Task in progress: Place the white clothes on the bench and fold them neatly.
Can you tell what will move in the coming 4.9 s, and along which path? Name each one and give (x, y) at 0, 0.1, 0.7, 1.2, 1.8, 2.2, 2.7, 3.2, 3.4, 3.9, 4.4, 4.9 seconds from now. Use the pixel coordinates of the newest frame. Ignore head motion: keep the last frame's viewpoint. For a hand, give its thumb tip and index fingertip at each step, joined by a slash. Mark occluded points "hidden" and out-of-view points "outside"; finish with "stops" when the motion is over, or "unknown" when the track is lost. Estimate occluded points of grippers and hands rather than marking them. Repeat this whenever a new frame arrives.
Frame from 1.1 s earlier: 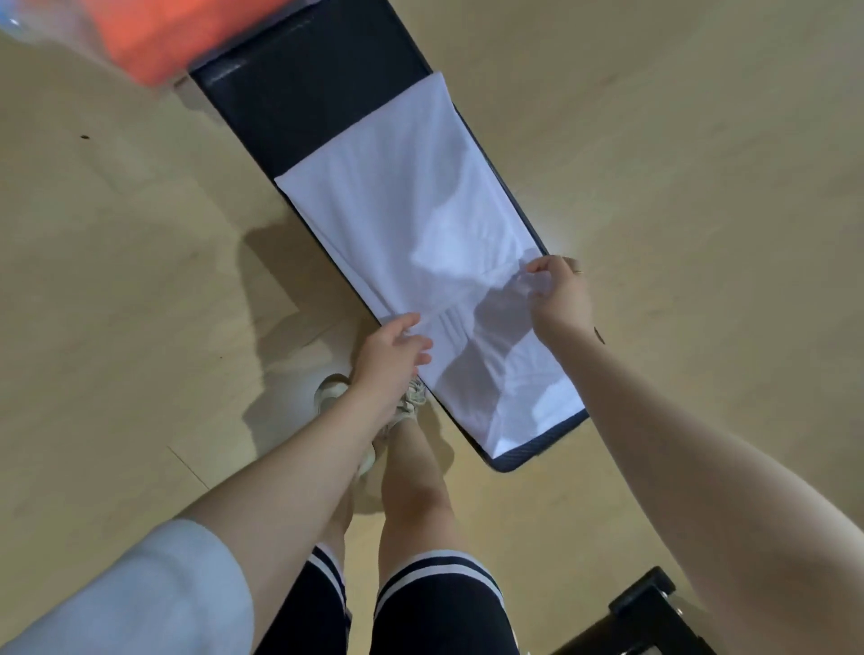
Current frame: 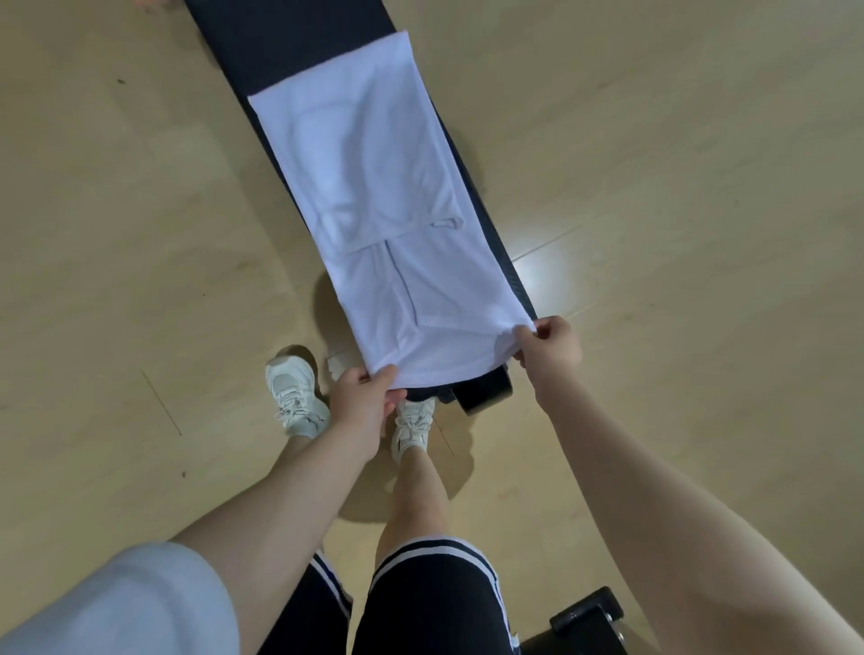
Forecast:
white garment: (389, 223) (392, 219) (344, 132) (346, 144) (349, 138) (353, 148) (355, 150) (380, 240) (371, 220) (375, 213) (385, 219) (367, 219)
left hand: (390, 365)/(388, 367) (382, 356)/(366, 351) (267, 121)/(269, 125) (279, 125)/(266, 128) (341, 185)/(316, 110) (289, 184)/(276, 185) (323, 218)/(322, 233) (316, 294)/(298, 289) (291, 245)/(298, 249) (327, 203)/(322, 174) (352, 222)/(323, 176) (307, 197)/(304, 210)
right hand: (522, 328)/(527, 334) (527, 318)/(532, 319) (426, 83)/(426, 85) (413, 76)/(416, 79) (334, 133)/(352, 100) (452, 164)/(471, 160) (448, 192)/(450, 204) (469, 273)/(477, 270) (460, 234)/(453, 240) (419, 186)/(439, 159) (422, 218)/(447, 177) (412, 216)/(417, 222)

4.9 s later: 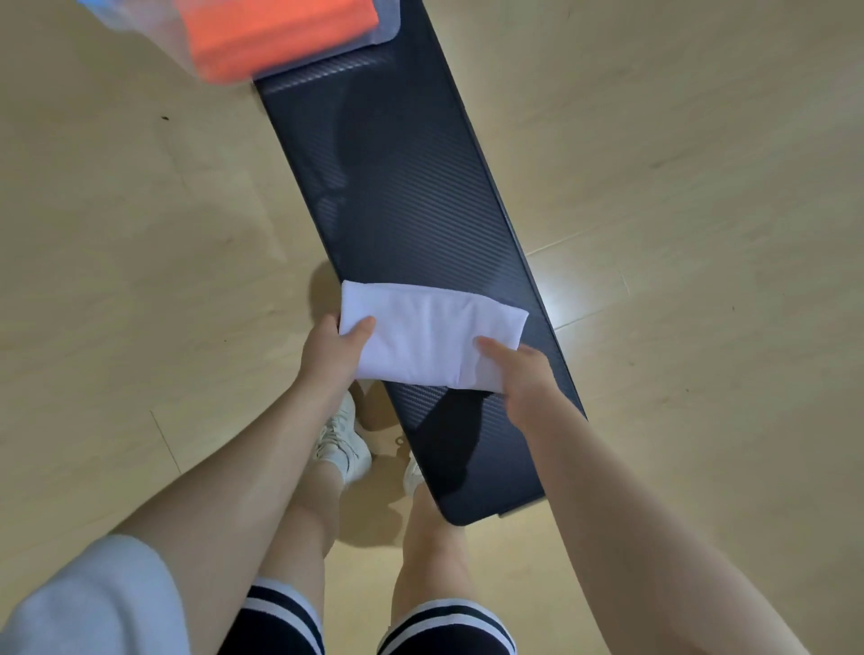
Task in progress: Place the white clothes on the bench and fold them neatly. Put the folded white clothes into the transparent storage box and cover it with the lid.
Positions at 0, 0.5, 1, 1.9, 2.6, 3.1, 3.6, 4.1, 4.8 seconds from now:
white garment: (429, 338) (258, 95) outside outside outside stops
left hand: (368, 311)/(360, 316) (106, 67)/(113, 57) outside outside outside outside outside outside outside
right hand: (478, 340)/(484, 347) (309, 14)/(330, 37) outside outside outside outside outside/(258, 9) outside outside

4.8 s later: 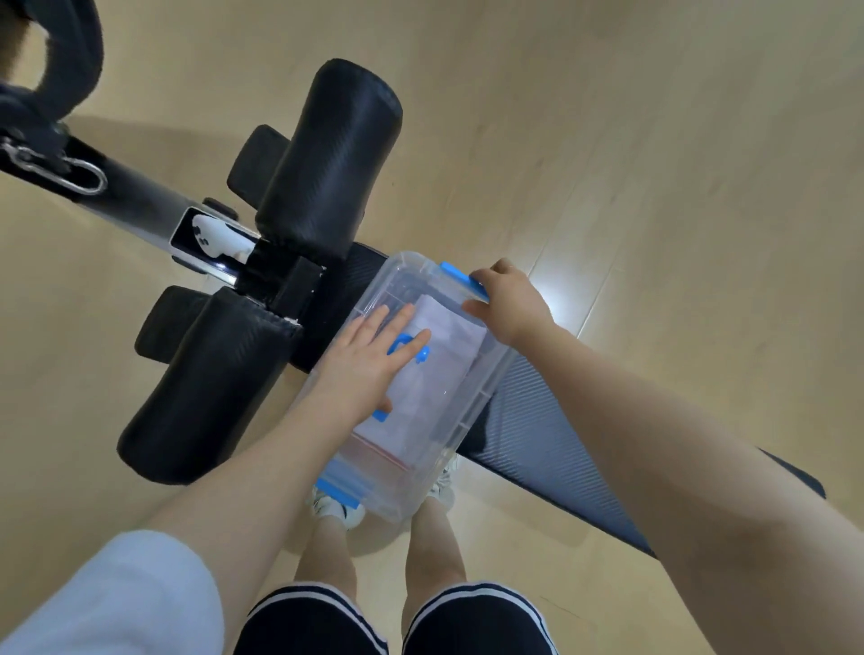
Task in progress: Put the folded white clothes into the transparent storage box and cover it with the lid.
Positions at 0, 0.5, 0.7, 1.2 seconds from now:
clear lid with blue handle: (405, 385) (400, 379) (404, 371) (405, 362)
left hand: (390, 398)/(425, 321) (362, 389)/(318, 337) (320, 433)/(256, 424) (328, 448)/(329, 455)
right hand: (465, 300)/(474, 278) (467, 370)/(493, 313) (448, 441)/(511, 409) (417, 474)/(428, 473)

